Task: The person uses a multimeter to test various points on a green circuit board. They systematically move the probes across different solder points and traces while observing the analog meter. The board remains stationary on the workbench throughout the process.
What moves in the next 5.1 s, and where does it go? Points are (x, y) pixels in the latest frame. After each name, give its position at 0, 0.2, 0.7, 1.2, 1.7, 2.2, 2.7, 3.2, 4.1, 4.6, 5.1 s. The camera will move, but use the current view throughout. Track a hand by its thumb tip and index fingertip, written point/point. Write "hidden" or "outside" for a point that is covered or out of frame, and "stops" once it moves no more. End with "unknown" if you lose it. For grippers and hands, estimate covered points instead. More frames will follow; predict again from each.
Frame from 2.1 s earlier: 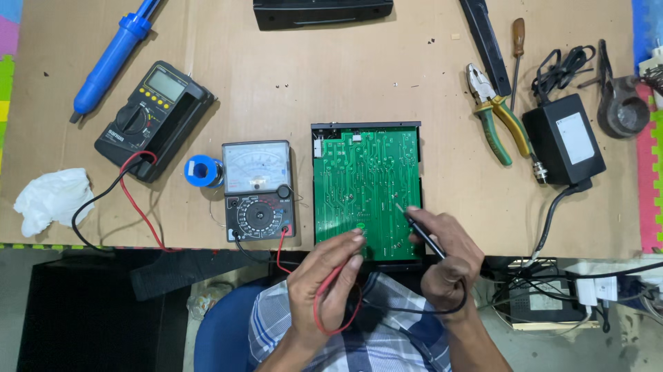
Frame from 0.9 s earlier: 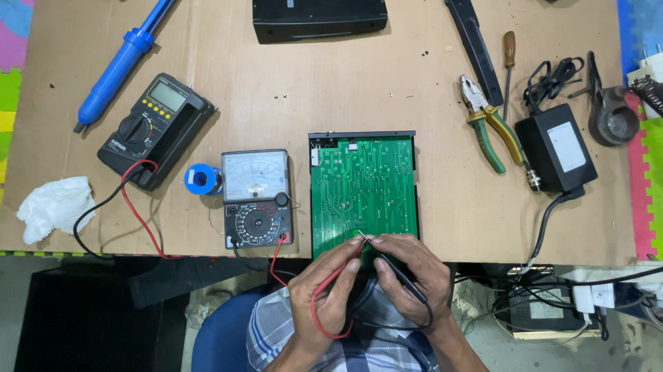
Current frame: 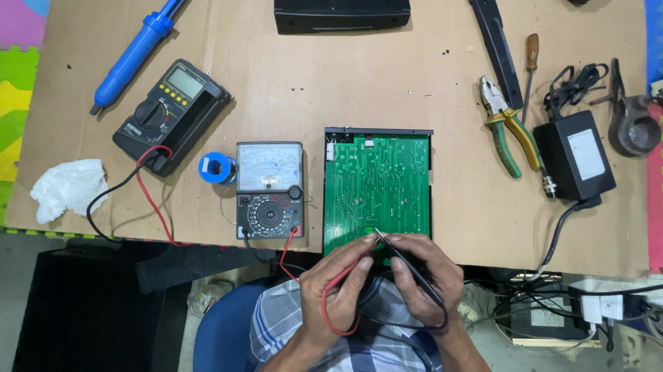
red multimeter probe: (345, 273) (344, 273) (342, 274) (318, 229) (328, 237) (336, 249) (337, 249) (343, 249) stops
black multimeter probe: (410, 267) (410, 267) (409, 268) (442, 221) (437, 235) (402, 248) (393, 249) (401, 248) stops
left hand: (370, 262)/(373, 241) (368, 262)/(372, 243) (368, 261)/(372, 242) (335, 220)/(334, 201) (344, 226)/(343, 210) (355, 237)/(351, 225) (353, 238)/(351, 227) (360, 239)/(359, 227) stops
right hand: (394, 261)/(392, 241) (395, 260)/(392, 241) (392, 259)/(389, 244) (430, 210)/(432, 195) (420, 223)/(430, 209) (381, 237)/(386, 224) (374, 238)/(374, 229) (381, 235)/(380, 229) stops

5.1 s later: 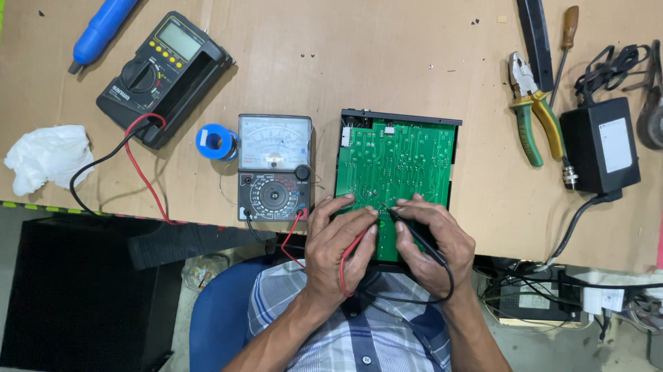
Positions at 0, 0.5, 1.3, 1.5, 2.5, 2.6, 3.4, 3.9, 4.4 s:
red multimeter probe: (358, 239) (333, 236) (350, 235) stops
black multimeter probe: (420, 237) (399, 259) (402, 246) stops
left hand: (376, 227)/(379, 215) (346, 224)/(346, 211) (365, 222)/(367, 214) stops
right hand: (396, 221)/(396, 214) (379, 241)/(380, 225) (386, 228)/(392, 221) (386, 228)/(392, 220) (384, 227)/(390, 219) (384, 227)/(390, 219) (383, 226)/(390, 216) (385, 227)/(390, 217) (386, 226)/(390, 222)

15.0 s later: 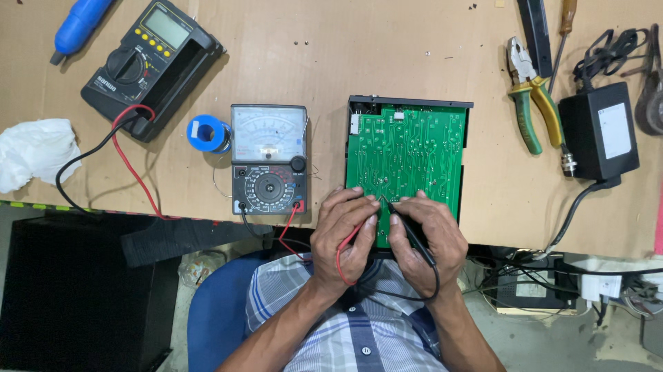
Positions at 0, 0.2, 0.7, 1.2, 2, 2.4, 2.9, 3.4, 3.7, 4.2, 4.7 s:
black multimeter probe: (412, 236) (432, 235) (426, 251) (419, 252) (421, 251) (421, 251) (421, 251) (425, 253) (425, 253) (424, 250) (426, 240)
left hand: (376, 216)/(380, 205) (376, 217)/(378, 205) (380, 222)/(382, 216) stops
right hand: (394, 213)/(394, 208) (419, 215)/(427, 203) (402, 222)/(404, 221) (400, 225)/(403, 224) (400, 223)/(402, 222) (400, 223)/(403, 222) (401, 222)/(403, 221) (402, 222)/(405, 222) (402, 221)/(406, 222) (403, 221)/(404, 221) (399, 217)/(402, 214)

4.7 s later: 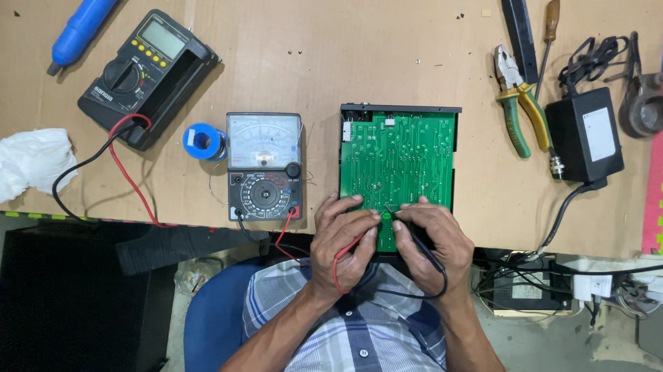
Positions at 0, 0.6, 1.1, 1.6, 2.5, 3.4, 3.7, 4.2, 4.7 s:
red multimeter probe: (354, 241) (355, 241) (328, 231) (331, 230) (330, 227) (330, 228) (331, 228) (328, 221) (334, 223)
black multimeter probe: (420, 243) (417, 243) (397, 227) (392, 225) (384, 222) (384, 221) (387, 222) (395, 223) (393, 222)
left hand: (377, 226)/(381, 219) (379, 226)/(381, 219) (345, 213)/(345, 201) (347, 214)/(346, 200) (346, 212)/(343, 196) (347, 211)/(344, 195) (347, 210)/(345, 195) (348, 206)/(346, 193) (354, 207)/(353, 195)
right hand: (393, 221)/(396, 218) (395, 219)/(398, 216) (372, 208)/(377, 202) (368, 207)/(373, 200) (359, 205)/(361, 197) (357, 205)/(361, 195) (361, 206)/(365, 197) (373, 204)/(379, 198) (368, 205)/(371, 197)

